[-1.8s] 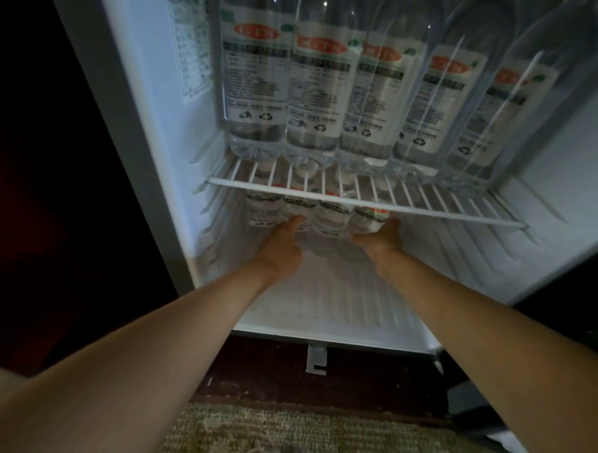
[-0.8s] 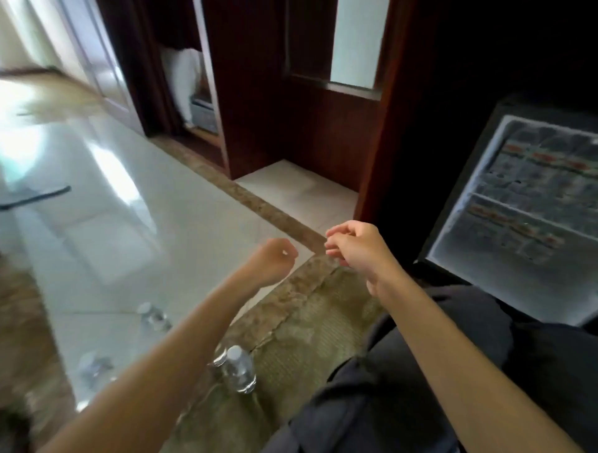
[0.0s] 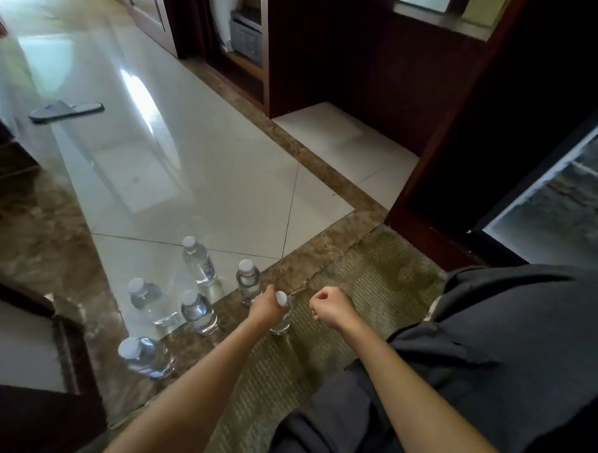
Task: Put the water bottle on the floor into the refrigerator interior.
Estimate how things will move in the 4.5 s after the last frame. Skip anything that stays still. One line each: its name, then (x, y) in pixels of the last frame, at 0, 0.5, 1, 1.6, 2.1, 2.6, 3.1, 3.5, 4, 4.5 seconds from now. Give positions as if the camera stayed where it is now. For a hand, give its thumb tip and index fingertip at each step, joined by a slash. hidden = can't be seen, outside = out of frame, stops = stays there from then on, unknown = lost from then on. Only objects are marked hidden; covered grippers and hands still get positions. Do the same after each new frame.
small clear water bottle with white cap: (280, 315) (284, 309) (402, 221) outside outside outside outside stops
left hand: (287, 305)/(277, 293) (301, 288)/(291, 282) (423, 198)/(418, 203) outside outside outside (586, 224)/(586, 205) (583, 223)/(585, 206) (571, 203)/(581, 209) (425, 167)/(433, 180)
right hand: (313, 303)/(308, 307) (328, 291)/(326, 292) (421, 243)/(419, 232) (592, 222)/outside (587, 249)/outside outside outside outside outside (493, 168)/(483, 167)

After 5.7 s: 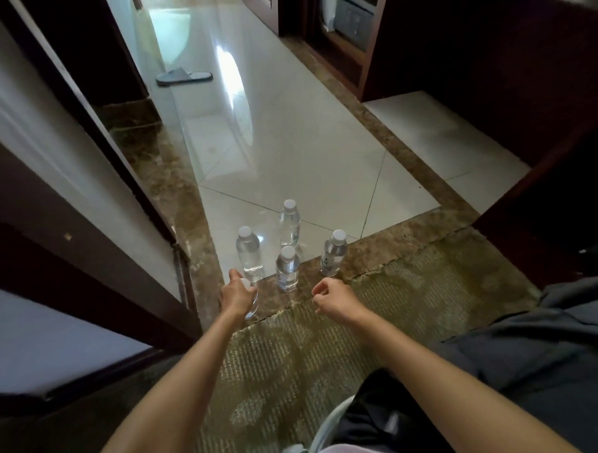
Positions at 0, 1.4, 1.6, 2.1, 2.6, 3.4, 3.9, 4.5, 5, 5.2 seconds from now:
small clear water bottle with white cap: (249, 299) outside outside outside outside outside stops
small clear water bottle with white cap: (288, 269) (288, 269) (288, 269) (288, 269) (288, 269) (288, 269) (288, 269) (288, 269) (325, 275) (382, 263)
left hand: (255, 285)/(243, 281) outside outside outside outside outside (404, 197)/(412, 205) (297, 255)/(288, 249) (339, 256)/(332, 248) (400, 242)/(398, 234)
right hand: (316, 294)/(312, 292) outside outside outside outside outside (440, 222)/(432, 223) (355, 286)/(357, 287) (367, 289)/(366, 289) (400, 267)/(401, 261)

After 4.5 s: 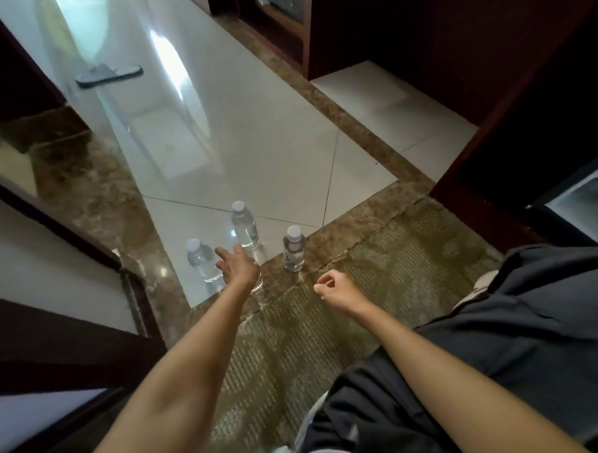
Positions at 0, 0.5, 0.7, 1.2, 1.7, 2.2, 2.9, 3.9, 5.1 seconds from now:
small clear water bottle with white cap: (252, 277) (283, 279) (336, 261) (555, 168) outside outside outside stops
left hand: (252, 262)/(242, 256) (292, 258)/(284, 250) (347, 237)/(344, 229) outside outside outside outside (456, 138)/(458, 141) (305, 243)/(309, 241)
right hand: (313, 285)/(317, 285) (325, 287)/(326, 286) (352, 261)/(355, 253) (520, 172)/(548, 147) outside outside outside (507, 150)/(502, 149) (340, 263)/(339, 261)

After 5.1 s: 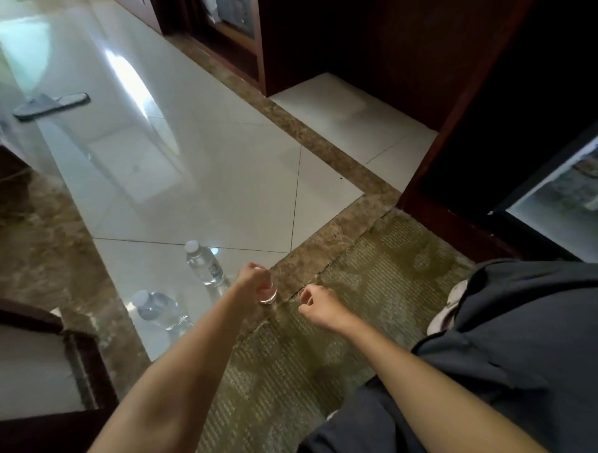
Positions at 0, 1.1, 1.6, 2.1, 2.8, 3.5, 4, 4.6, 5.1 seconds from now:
small clear water bottle with white cap: (264, 286) outside outside outside outside stops
small clear water bottle with white cap: (161, 311) (161, 311) (161, 311) (161, 311) (161, 311) (161, 311) (161, 311) (161, 311) (158, 324)
left hand: (266, 280)/(270, 278) outside outside outside outside (480, 115)/(503, 122) (206, 289)/(220, 286) (154, 312)/(137, 290) (162, 312)/(159, 307)
right hand: (301, 303)/(302, 299) outside outside outside outside (543, 110)/(539, 113) (245, 271)/(245, 269) (183, 331)/(199, 304) (215, 314)/(225, 291)

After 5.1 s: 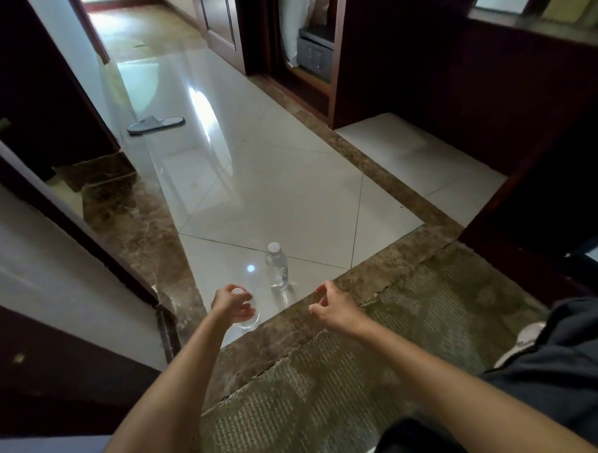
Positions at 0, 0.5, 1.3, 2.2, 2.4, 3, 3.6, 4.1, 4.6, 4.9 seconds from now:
small clear water bottle with white cap: (244, 309) (368, 280) outside outside outside outside stops
left hand: (251, 299)/(248, 294) (368, 256)/(375, 258) outside outside outside outside (480, 169)/(476, 177) (311, 264)/(294, 254) (287, 262)/(273, 241) (288, 266)/(286, 254)
right hand: (309, 302)/(314, 285) (371, 295)/(376, 261) outside outside outside outside (535, 172)/(526, 173) (380, 268)/(374, 267) (372, 282)/(370, 280) (374, 283)/(372, 283)

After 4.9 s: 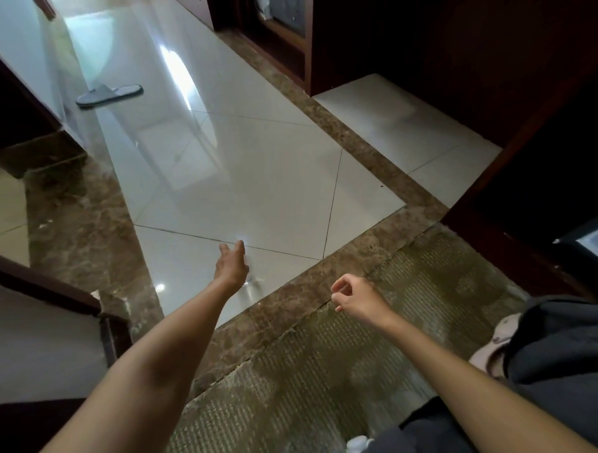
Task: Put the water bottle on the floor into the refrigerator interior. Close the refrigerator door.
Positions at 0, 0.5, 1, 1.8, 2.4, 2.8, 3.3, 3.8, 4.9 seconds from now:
small clear water bottle with white cap: (239, 267) (329, 273) outside outside outside outside outside hidden hidden
left hand: (242, 266)/(241, 252) (333, 241)/(316, 231) outside outside outside outside outside unknown
right hand: (332, 291)/(330, 290) (358, 287)/(359, 274) (571, 227)/outside outside outside outside outside unknown

